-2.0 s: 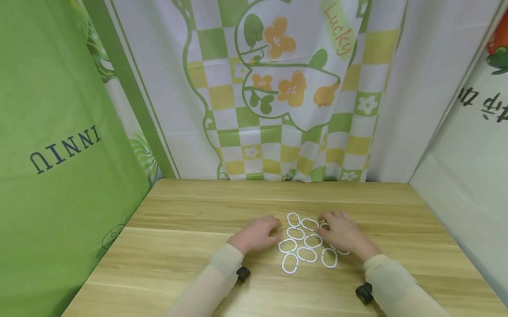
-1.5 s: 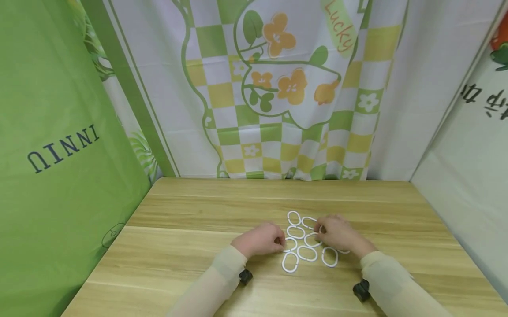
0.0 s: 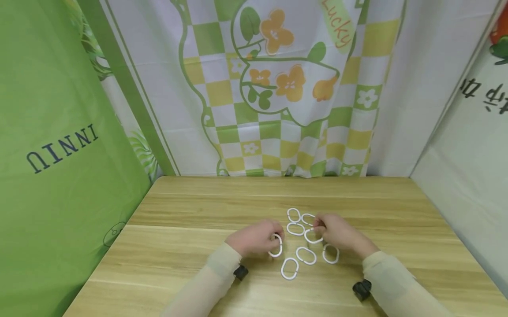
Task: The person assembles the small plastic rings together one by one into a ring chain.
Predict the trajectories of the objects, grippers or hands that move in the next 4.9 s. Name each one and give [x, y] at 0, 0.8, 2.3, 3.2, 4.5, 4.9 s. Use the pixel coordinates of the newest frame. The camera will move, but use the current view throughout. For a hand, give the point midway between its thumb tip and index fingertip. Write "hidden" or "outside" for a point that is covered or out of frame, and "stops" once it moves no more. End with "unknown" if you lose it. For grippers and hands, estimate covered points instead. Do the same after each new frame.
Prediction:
white plastic ring: [275, 246] [286, 235] [289, 241] [284, 236] stops
white plastic ring: [314, 235] [303, 239] [298, 240] [290, 226] stops
left hand: [282, 242] [287, 231] [291, 234] [285, 225] stops
right hand: [318, 228] [307, 230] [301, 231] [313, 217] [326, 220] [317, 218]

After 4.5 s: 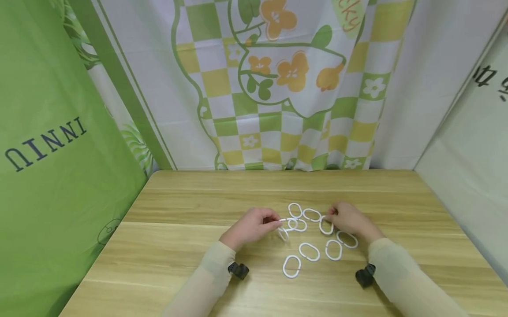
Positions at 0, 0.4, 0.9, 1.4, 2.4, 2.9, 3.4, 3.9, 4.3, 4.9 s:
white plastic ring: [283, 234] [284, 235] [287, 239] [288, 242] [293, 243] [287, 238] [290, 238] stops
white plastic ring: [288, 225] [289, 225] [292, 231] [294, 233] [294, 230] [287, 225] [289, 226] [289, 227] [291, 228] [294, 230]
white plastic ring: [326, 225] [316, 224] [303, 229] [300, 232] [292, 219] [289, 216] [290, 217] [290, 217] [292, 218] [293, 221]
white plastic ring: [347, 239] [347, 239] hidden hidden hidden hidden [348, 239] [344, 243] [336, 235] [311, 226]
right hand: [329, 217] [320, 215] [307, 219] [304, 222] [304, 217] [317, 222] [340, 227] [344, 233] [339, 226] [316, 216]

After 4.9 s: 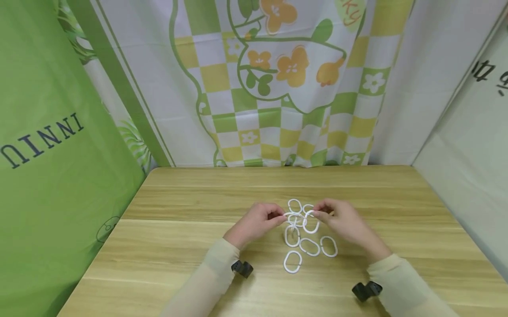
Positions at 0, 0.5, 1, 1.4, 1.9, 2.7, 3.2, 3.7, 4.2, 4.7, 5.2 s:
white plastic ring: [294, 226] hidden hidden hidden hidden [290, 233] [290, 232] [290, 232] [287, 233] stops
white plastic ring: [294, 217] [296, 221] [297, 221] [297, 222] [298, 223] [287, 222] [288, 222] [288, 221] [286, 224] [285, 226] hidden
white plastic ring: [311, 222] [305, 223] [305, 224] [305, 225] [302, 225] [294, 212] [292, 211] [293, 212] [293, 213] [295, 217] [298, 221]
white plastic ring: [329, 247] [329, 247] [329, 247] [329, 247] [329, 247] [329, 247] [330, 246] [331, 250] [324, 242] [311, 229] [305, 223]
right hand: [316, 212] [311, 213] [309, 214] [309, 214] [308, 214] [307, 214] [326, 234] [330, 242] [326, 232] [315, 219] [311, 213]

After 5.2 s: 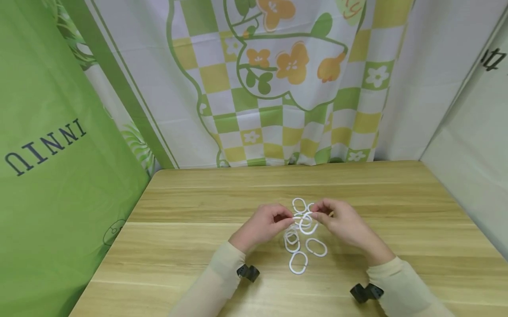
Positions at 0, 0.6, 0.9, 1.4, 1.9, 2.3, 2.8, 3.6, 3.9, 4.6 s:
white plastic ring: [292, 242] [292, 242] [293, 242] [291, 243] [287, 242] [283, 242] [276, 232] [274, 230] hidden hidden
white plastic ring: [291, 237] [292, 238] [293, 239] [293, 240] [293, 241] [287, 233] [276, 224] hidden hidden hidden
white plastic ring: [302, 221] [302, 222] [302, 221] [303, 227] [297, 223] [288, 218] [272, 205] hidden hidden hidden
white plastic ring: [308, 224] [308, 224] [309, 224] [304, 217] [300, 211] [292, 207] [275, 194] [293, 214] [299, 221] [302, 224]
white plastic ring: [316, 247] [316, 247] [316, 247] [316, 247] [316, 247] [316, 247] [320, 252] [314, 233] [309, 224] [309, 228]
left hand: [297, 220] [298, 222] [298, 220] [299, 223] [296, 215] [287, 207] [270, 195] [289, 212] [296, 220] [299, 224]
right hand: [315, 213] [314, 214] [314, 214] [313, 208] [311, 210] [311, 226] [317, 242] [318, 221] [315, 214] [315, 216]

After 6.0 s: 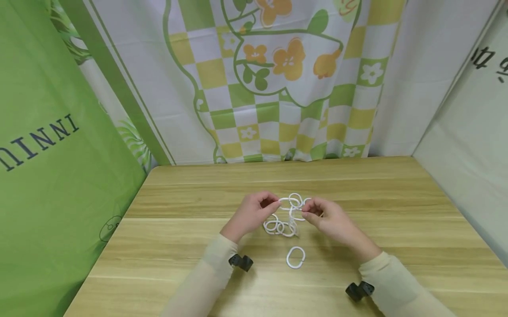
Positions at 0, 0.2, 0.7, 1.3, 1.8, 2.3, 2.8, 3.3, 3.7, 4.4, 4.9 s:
white plastic ring: [289, 203] [282, 198] [279, 196] [280, 198] [283, 202] [288, 207] [293, 212] [295, 216] hidden hidden hidden
white plastic ring: [309, 203] [309, 203] [309, 203] [311, 203] [311, 209] [304, 208] [300, 211] [296, 207] [288, 201] [284, 199] [282, 198]
left hand: [284, 203] [278, 199] [274, 196] [275, 198] [278, 202] [284, 206] [289, 211] [291, 213] [286, 208] [280, 202] [278, 201]
right hand: [306, 213] [308, 211] [320, 196] [307, 201] [313, 202] [309, 200] [305, 202] [305, 199] [302, 198] [294, 188] [298, 195]

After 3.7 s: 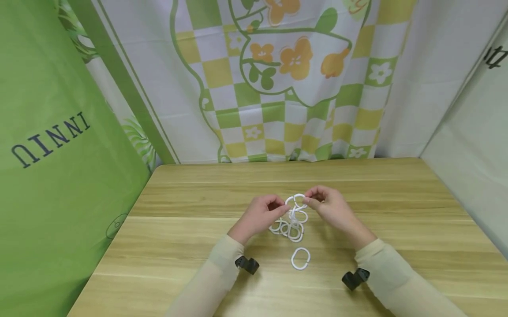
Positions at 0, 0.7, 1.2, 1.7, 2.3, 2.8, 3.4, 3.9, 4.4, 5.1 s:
white plastic ring: [301, 201] [301, 201] [301, 205] [304, 204] [311, 189] [309, 201] [303, 210] [303, 201] [296, 197] [292, 199]
left hand: [291, 208] [285, 203] [283, 202] [286, 203] [287, 204] [290, 207] [293, 209] [292, 211] [290, 203] [287, 199]
right hand: [307, 199] [300, 189] [303, 196] [308, 197] [317, 182] [314, 192] [308, 200] [311, 193] [308, 193] [306, 199]

